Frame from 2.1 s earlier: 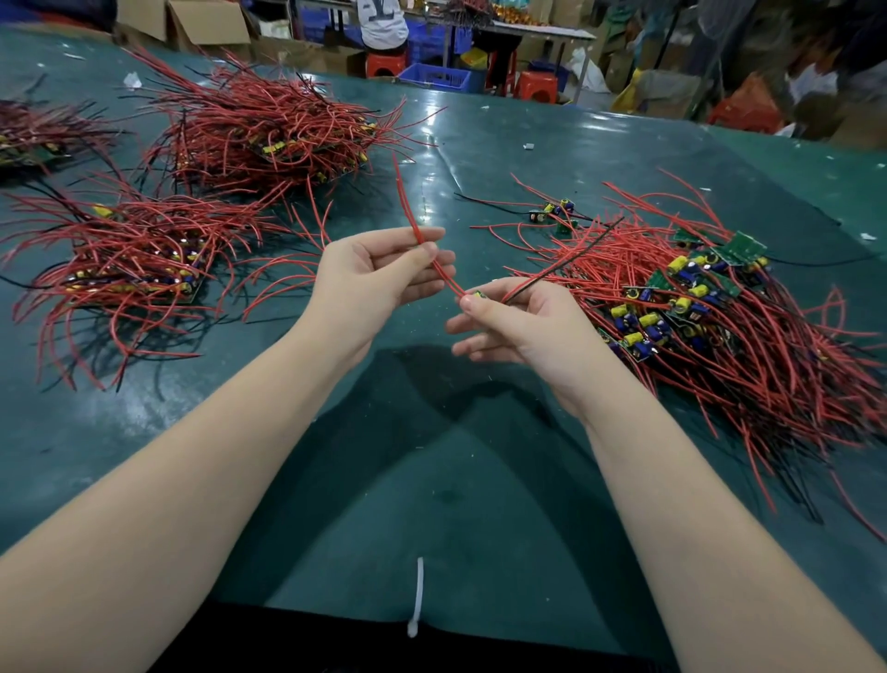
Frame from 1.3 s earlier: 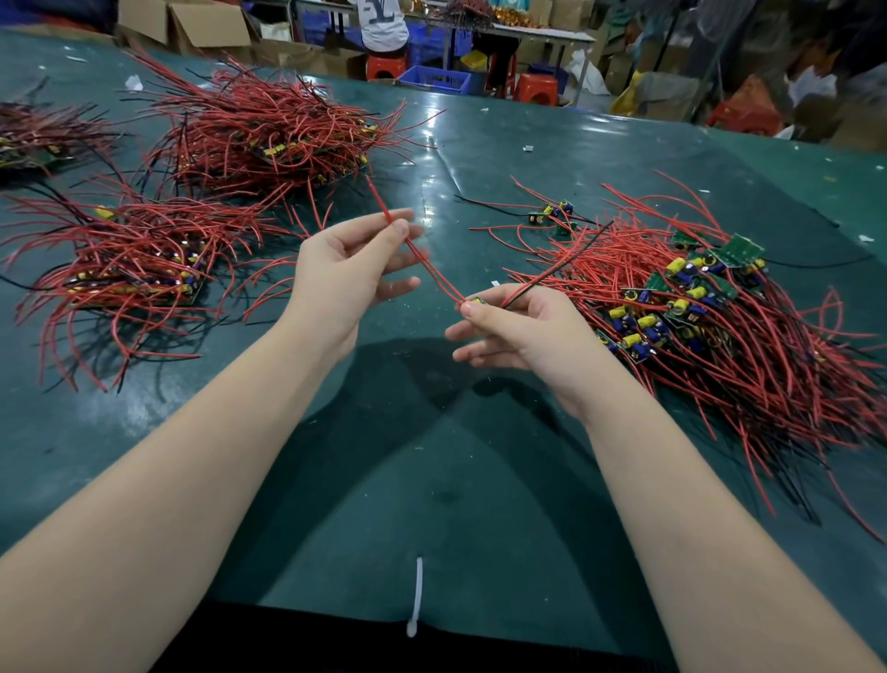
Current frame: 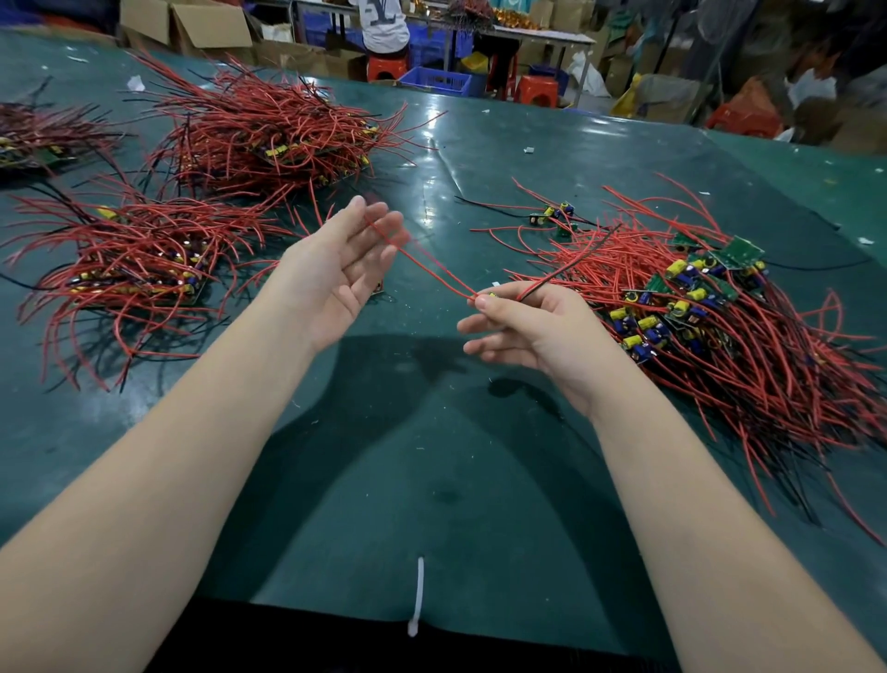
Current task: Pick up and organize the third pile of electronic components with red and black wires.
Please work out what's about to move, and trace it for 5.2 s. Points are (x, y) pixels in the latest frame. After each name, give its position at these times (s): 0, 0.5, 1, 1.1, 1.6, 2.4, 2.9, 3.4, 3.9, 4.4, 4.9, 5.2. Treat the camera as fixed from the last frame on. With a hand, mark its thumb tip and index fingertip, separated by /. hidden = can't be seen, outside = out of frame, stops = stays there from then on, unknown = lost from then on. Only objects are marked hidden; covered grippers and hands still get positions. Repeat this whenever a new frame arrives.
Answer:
small circuit board with red and black wires: (488, 304) (480, 297) (470, 293) (470, 293) (467, 288) (474, 271) (476, 275) (472, 274) (477, 277) (470, 282) (483, 287) (476, 281)
left hand: (366, 199)/(386, 209) (450, 287)/(457, 275) (439, 276)/(441, 265) (442, 276)/(443, 265) (470, 300)/(461, 280) (464, 276)/(469, 269) (469, 274)/(469, 256) (466, 278)/(463, 266) (476, 283)/(466, 272) (469, 282)/(463, 274) (481, 293)/(479, 283) (474, 283)/(469, 274)
right hand: (475, 299)/(473, 303) (469, 292)/(464, 297) (498, 274)/(471, 282) (501, 274)/(479, 279) (482, 297)/(483, 286) (503, 271)/(507, 263) (497, 274)/(515, 260) (496, 273)/(510, 263) (501, 273)/(514, 265) (501, 279)/(523, 268) (508, 271)/(526, 263) (499, 277)/(518, 265)

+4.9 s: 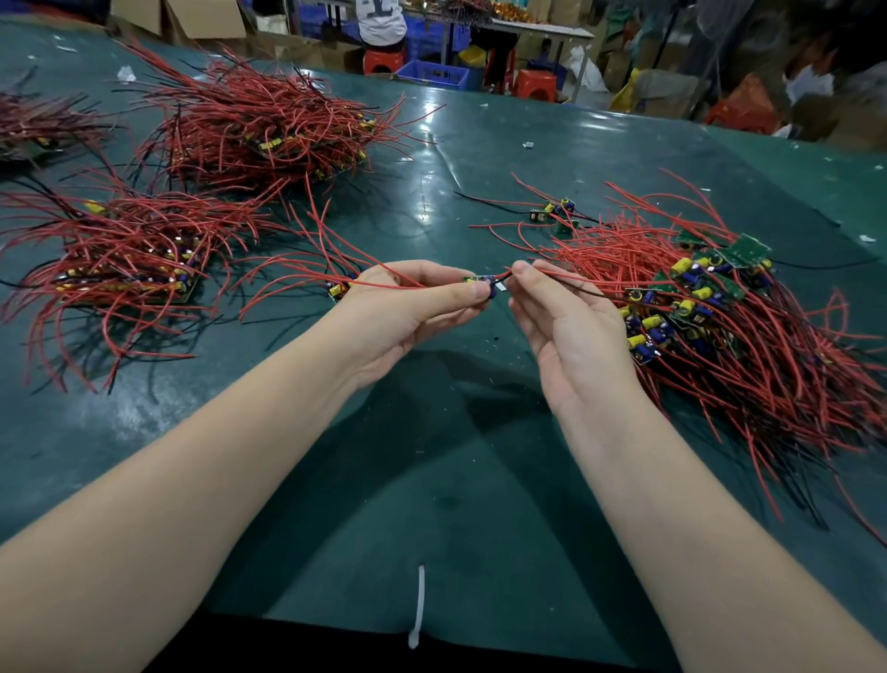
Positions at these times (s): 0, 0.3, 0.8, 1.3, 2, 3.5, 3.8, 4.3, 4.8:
small circuit board with red and black wires: (485, 286) (478, 280) (481, 289) (471, 278) (464, 282) (454, 270) (454, 259) (463, 251) (494, 260)
left hand: (483, 293)/(480, 283) (475, 283)/(470, 273) (480, 296)/(470, 285) (469, 280)/(464, 270) (460, 284)/(458, 276) (449, 272)/(449, 265) (447, 257)/(453, 255) (442, 246)/(459, 247) (438, 243)/(453, 244)
right hand: (510, 269)/(529, 262) (501, 276)/(521, 264) (492, 288)/(515, 282) (513, 269)/(520, 265) (526, 276)/(533, 272) (595, 241)/(572, 235) (605, 239)/(589, 229) (517, 253)/(508, 246) (494, 271)/(493, 267)

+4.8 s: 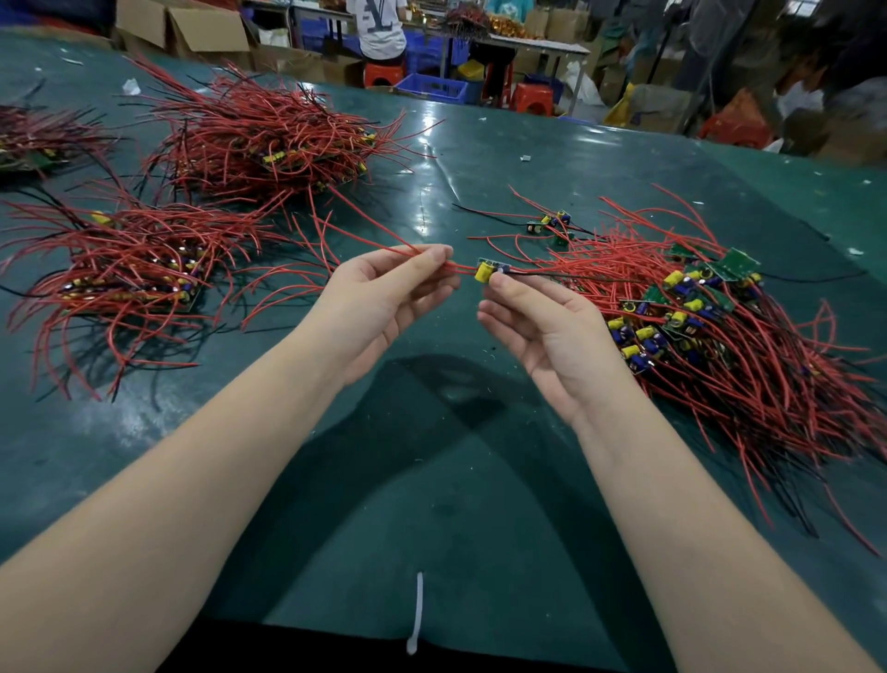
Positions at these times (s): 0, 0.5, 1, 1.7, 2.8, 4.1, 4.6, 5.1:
small circuit board with red and black wires: (491, 272) (495, 269) (488, 270) (495, 271) (504, 255) hidden (730, 260) (730, 260)
left hand: (437, 255)/(451, 256) (423, 242)/(430, 248) (417, 241)/(426, 252) (393, 228)/(392, 241) (375, 236)/(387, 243) (352, 254)/(382, 255) (342, 245)/(371, 247) (292, 225)/(324, 226)
right hand: (490, 282)/(490, 279) (495, 281)/(493, 274) (492, 282)/(482, 279) (493, 285)/(496, 275) (511, 275)/(502, 261) unknown

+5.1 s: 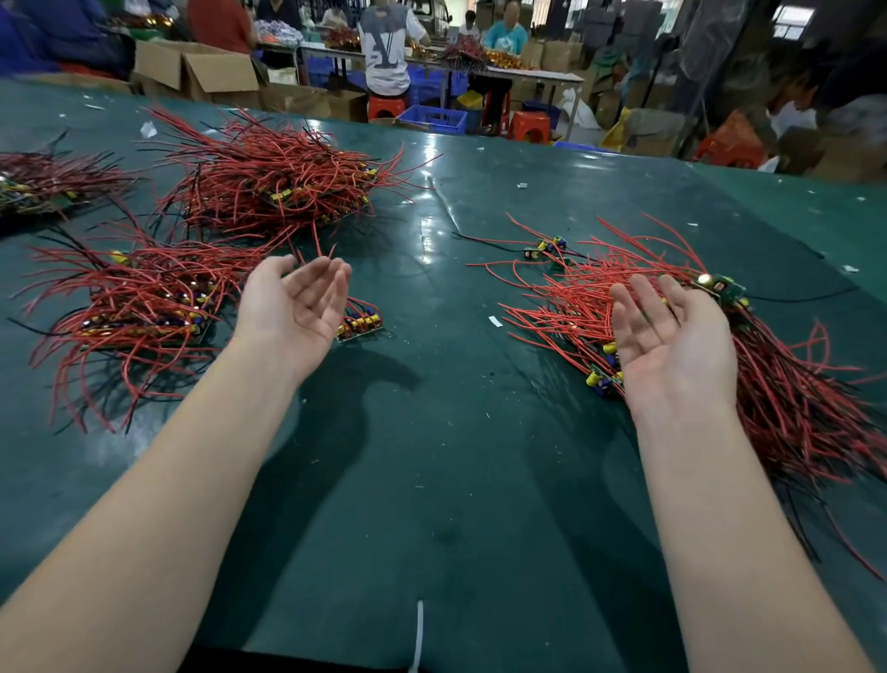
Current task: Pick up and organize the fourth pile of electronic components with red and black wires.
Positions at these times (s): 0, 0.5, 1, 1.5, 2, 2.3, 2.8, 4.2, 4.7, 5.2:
strip of wired circuit boards: (355, 327) (351, 323) (462, 338) (459, 333) (447, 327) (446, 321) (455, 301) (258, 294) stops
small circuit board with red and black wires: (376, 322) (372, 317) (480, 332) (486, 325) (479, 323) (481, 320) (488, 305) (497, 322) (475, 325) (475, 323)
left hand: (297, 261)/(328, 261) (370, 329)/(357, 292) (453, 329)/(456, 302) (479, 355)/(478, 272) (482, 332)/(469, 242) (468, 298)/(466, 247) (435, 274)/(457, 237) (379, 291)/(376, 275) (478, 343)/(485, 310) (469, 327)/(467, 316)
right hand: (662, 293)/(653, 277) (571, 294)/(553, 285) (465, 357)/(468, 336) (484, 321)/(484, 318) (477, 323)/(477, 323) (486, 320)/(478, 321) (495, 302)/(484, 306) (495, 319)/(504, 307) (484, 313)/(480, 312) (477, 323)/(474, 308)

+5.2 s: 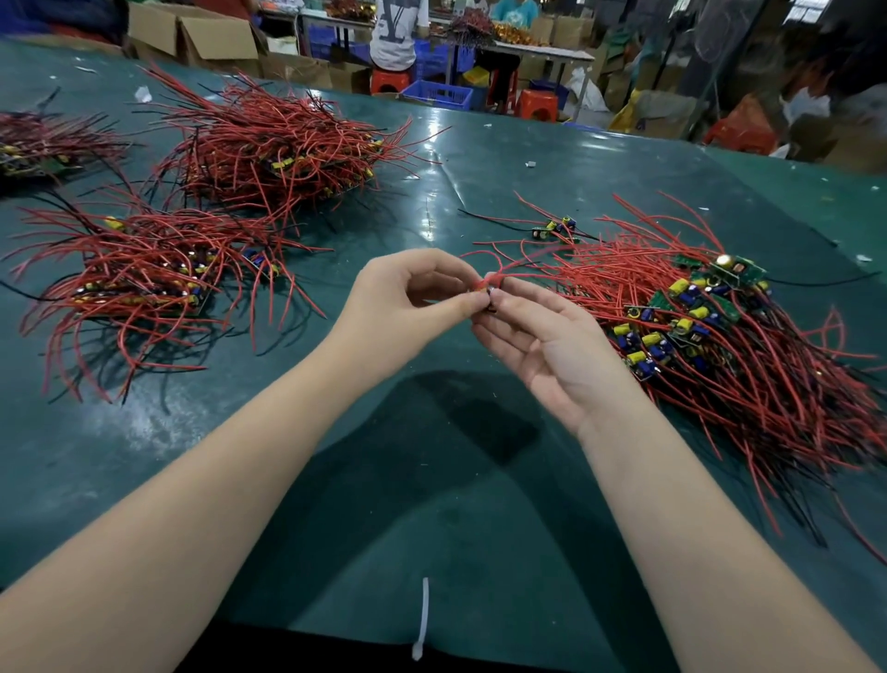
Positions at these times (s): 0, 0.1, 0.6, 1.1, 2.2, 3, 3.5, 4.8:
small circuit board with red and black wires: (489, 297) (485, 293) (482, 284) (477, 282) (497, 302) (512, 318) (519, 308) (522, 317)
left hand: (482, 301)/(480, 291) (479, 295)/(479, 286) (460, 270)/(460, 265) (458, 270)/(465, 258) (460, 278)/(458, 276) (471, 283)/(477, 280) (462, 273)/(475, 254) (457, 273)/(474, 275)
right hand: (490, 298)/(487, 282) (490, 297)/(485, 278) (489, 294)/(487, 275) (493, 293)/(480, 268) (484, 312)/(487, 291) (476, 307)/(475, 310) (474, 301)/(470, 296) (484, 302)/(481, 304)

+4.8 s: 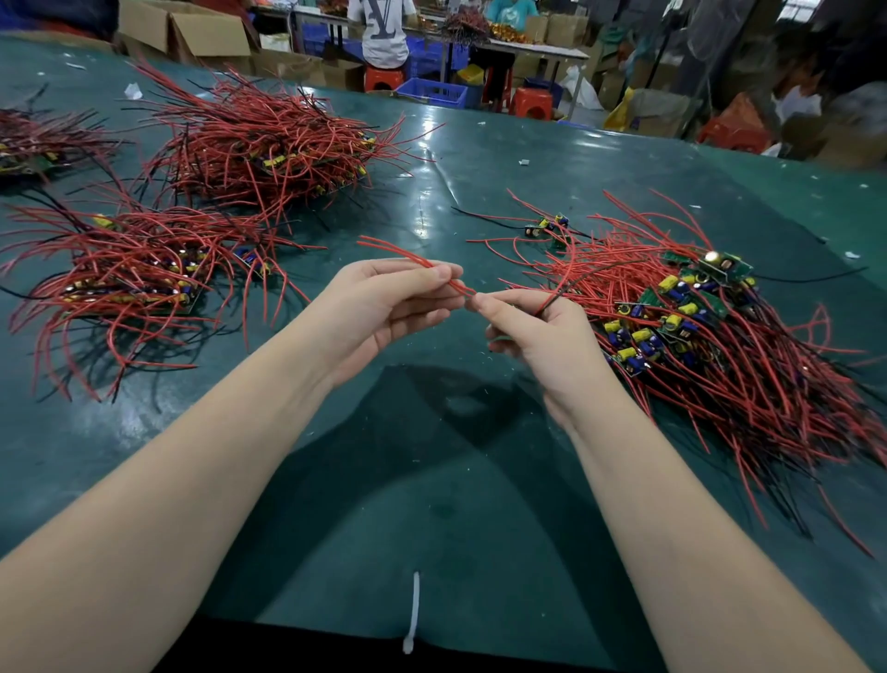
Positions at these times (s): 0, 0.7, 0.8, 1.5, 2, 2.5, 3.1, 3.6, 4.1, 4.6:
left hand: (445, 270)/(462, 272) (409, 242)/(435, 257) (409, 245)/(432, 259) (404, 254)/(423, 266) (448, 279)/(460, 290) (451, 302)/(459, 308) (451, 279)/(464, 293) (418, 249)/(437, 258) (403, 243)/(436, 252) (440, 270)/(451, 274)
right hand: (472, 298)/(470, 301) (466, 310)/(466, 336) (466, 308)/(467, 334) (465, 302)/(460, 308) (466, 304)/(465, 316) (478, 295)/(479, 301) (474, 290)/(476, 305) (474, 293)/(478, 305) (483, 280)/(481, 289) (472, 292)/(473, 305)

